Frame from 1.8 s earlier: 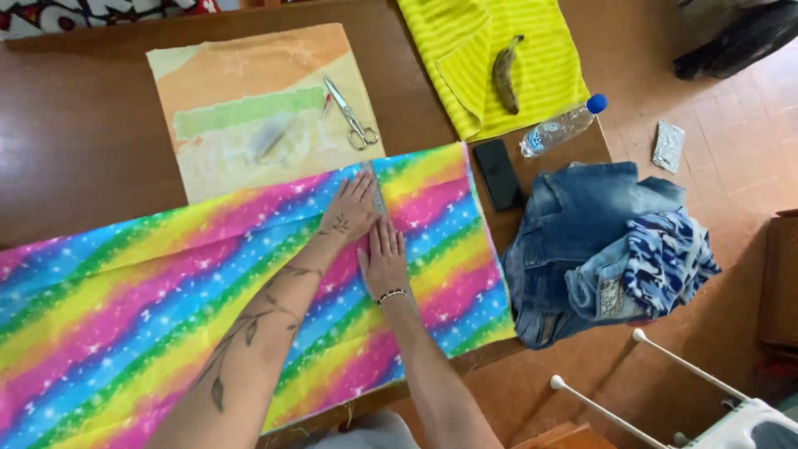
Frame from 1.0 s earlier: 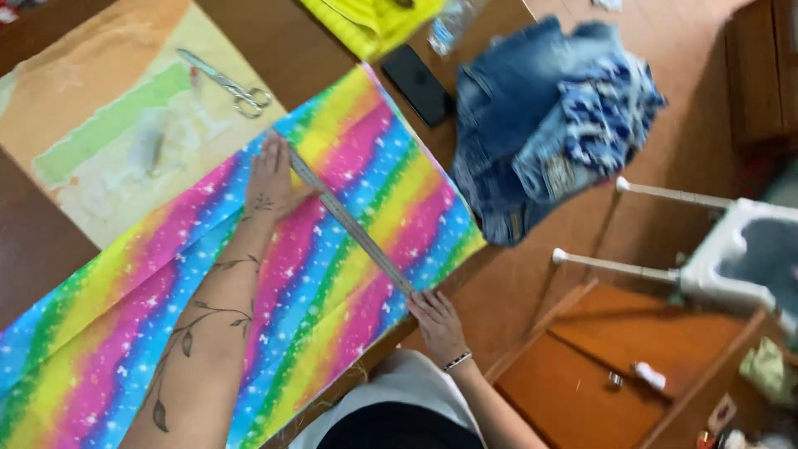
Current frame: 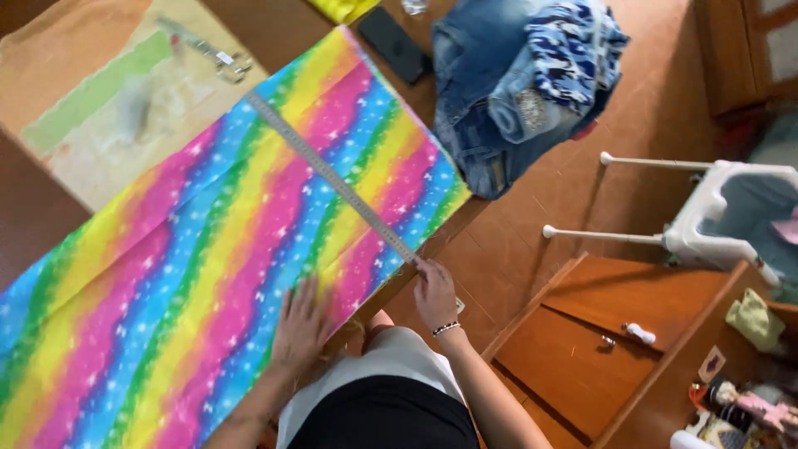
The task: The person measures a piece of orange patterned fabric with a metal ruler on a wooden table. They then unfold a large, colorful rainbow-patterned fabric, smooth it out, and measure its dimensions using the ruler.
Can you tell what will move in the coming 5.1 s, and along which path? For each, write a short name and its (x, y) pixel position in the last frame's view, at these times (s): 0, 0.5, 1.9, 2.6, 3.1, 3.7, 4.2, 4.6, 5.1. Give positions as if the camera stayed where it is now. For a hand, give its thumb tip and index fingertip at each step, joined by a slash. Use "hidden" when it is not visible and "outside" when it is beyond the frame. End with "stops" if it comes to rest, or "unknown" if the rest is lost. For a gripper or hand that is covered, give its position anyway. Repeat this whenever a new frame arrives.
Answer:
rainbow-patterned fabric: (175, 293) (175, 293) (175, 293) (175, 293) (175, 293) (202, 312) (220, 276) (206, 290) (198, 307)
metal ruler: (349, 196) (336, 175) (224, 291) (172, 295) (166, 282) (164, 292) (170, 289) stops
left hand: (338, 320)/(330, 287) (202, 398)/(169, 395) unknown
right hand: (421, 281)/(417, 268) (400, 272)/(408, 252) (322, 313)/(333, 304) (259, 319)/(260, 299) (268, 311)/(260, 294) (259, 321)/(267, 305) (263, 319)/(271, 303) stops

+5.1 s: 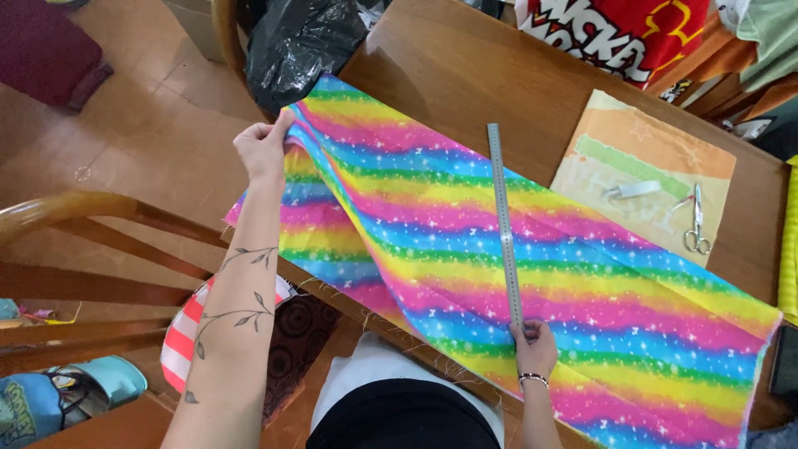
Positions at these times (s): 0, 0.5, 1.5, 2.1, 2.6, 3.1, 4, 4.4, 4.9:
rainbow-patterned fabric: (499, 268) (501, 271) (495, 267) (492, 264) (493, 273) (526, 262) (532, 310) (465, 272) (546, 304)
metal ruler: (507, 247) (507, 250) (508, 243) (509, 244) (519, 250) (539, 302) (559, 369) (515, 314) (500, 300)
left hand: (289, 110)/(283, 137) (300, 84)/(293, 84) (238, 174)/(237, 167) (242, 182)/(234, 189) (254, 211)/(244, 207) (354, 154)/(359, 148) (481, 331)/(488, 321) (409, 291)/(404, 289) (515, 289)/(502, 262)
right hand: (511, 324)/(523, 326) (511, 325)/(523, 327) (512, 323)/(524, 325) (513, 323)/(525, 326) (525, 326)/(534, 321) (543, 394)/(557, 375) (565, 424)/(577, 405) (533, 364)/(533, 352) (527, 363)/(531, 349)

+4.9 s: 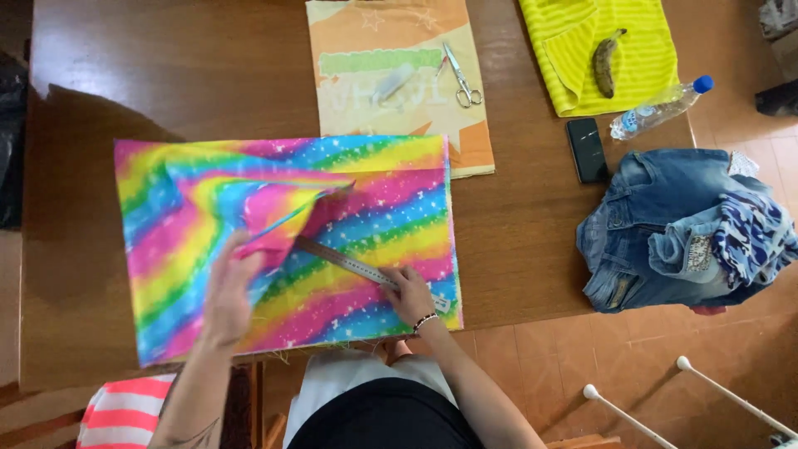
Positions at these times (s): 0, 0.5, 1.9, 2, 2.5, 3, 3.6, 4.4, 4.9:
rainbow-patterned fabric: (287, 247) (313, 239) (305, 227) (301, 220) (299, 219) (295, 233) stops
metal ruler: (318, 251) (430, 294) hidden hidden hidden hidden (585, 341) (319, 249) (300, 250)
left hand: (264, 249)/(253, 229) (424, 306)/(416, 297) (221, 162)/(204, 136) (221, 156)/(200, 144) (210, 151)/(178, 154) (266, 223)/(251, 190) (310, 269)/(303, 231) (215, 281)/(199, 271) (163, 261)/(159, 255)
right hand: (382, 283)/(381, 270) (463, 203)/(434, 200) (433, 286)/(441, 295) (442, 281)/(438, 292) (427, 298)/(433, 296) (462, 312)/(461, 305) outside (459, 231)/(469, 234) (464, 239)/(463, 233)

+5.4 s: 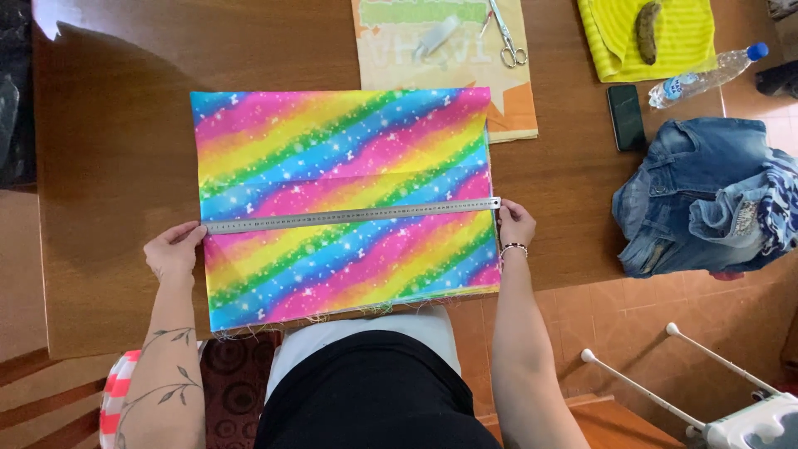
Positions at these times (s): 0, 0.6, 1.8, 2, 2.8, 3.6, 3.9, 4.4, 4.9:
left hand: (203, 229)/(197, 225) (204, 229)/(198, 224) (205, 229)/(199, 223) (206, 229)/(199, 223) (204, 227)/(197, 220) (209, 229)/(197, 223) (218, 232)/(200, 218) (302, 259)/(279, 231) (303, 261)/(283, 230)
right hand: (503, 207)/(501, 201) (475, 224)/(491, 227) (479, 230)/(495, 227) (477, 230)/(488, 233) (487, 225)/(491, 229) (479, 229)/(486, 207) (475, 229)/(486, 206) (428, 244)/(442, 217) (434, 244)/(445, 219)

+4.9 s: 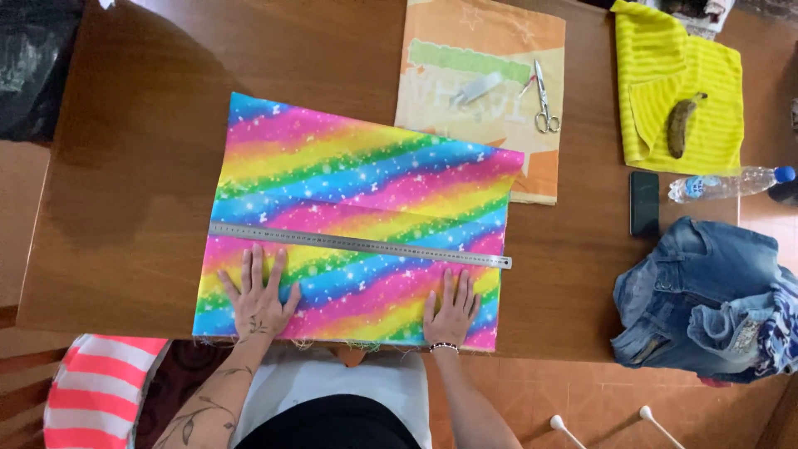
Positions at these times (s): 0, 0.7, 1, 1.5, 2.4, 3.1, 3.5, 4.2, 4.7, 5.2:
metal ruler: (358, 244) (358, 244) (358, 244) (358, 244) (358, 244) (358, 244) (360, 246) (485, 220) (550, 267) (554, 275)
left hand: (298, 283)/(285, 248) (299, 285)/(283, 249) (299, 286)/(283, 249) (299, 285)/(283, 249) (298, 284)/(284, 247) (298, 286)/(285, 250) (295, 290)/(280, 253) (357, 351)/(369, 316) (376, 343)/(385, 328) (406, 347)/(412, 327)
right hand: (432, 292)/(447, 269) (431, 293)/(450, 268) (431, 294)/(450, 269) (431, 294)/(451, 269) (425, 295)/(448, 269) (426, 289)/(450, 268) (424, 259)/(437, 243) (495, 298)/(498, 291) (514, 311)/(531, 305) (474, 322)/(481, 323)

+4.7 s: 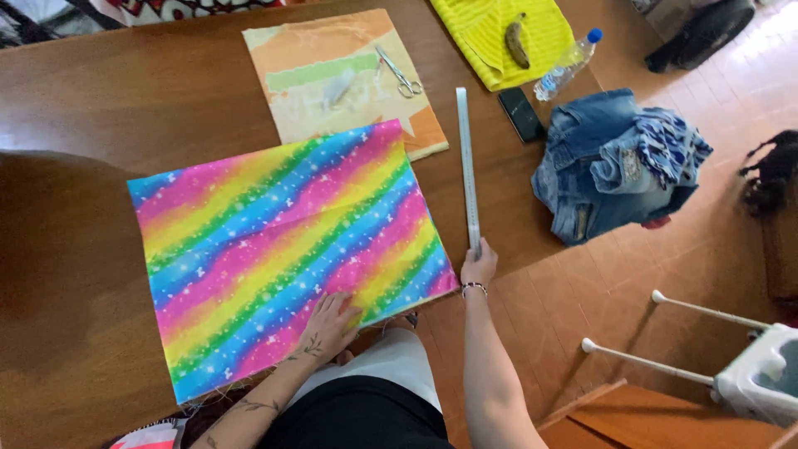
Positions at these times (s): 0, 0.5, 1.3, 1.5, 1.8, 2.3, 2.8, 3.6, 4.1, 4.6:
rainbow-patterned fabric: (293, 253) (286, 250) (292, 252) (279, 264) (274, 265) (259, 271) (255, 271) (238, 269) stops
left hand: (358, 329)/(360, 313) (384, 318)/(382, 300) (214, 275)/(226, 277) (79, 328)/(79, 322) (162, 316)/(97, 317) (122, 295)/(117, 281) (283, 261)/(240, 247) (338, 256)/(338, 254) (339, 260)/(336, 259) (325, 269)/(327, 267)
right hand: (470, 249)/(481, 237) (437, 272)/(444, 270) (404, 265)/(415, 251) (432, 275)/(448, 247) (410, 277)/(398, 256) (377, 252)/(383, 239) (413, 258)/(428, 248) (336, 269)/(348, 257) (341, 268)/(346, 263) (370, 254)/(370, 254)

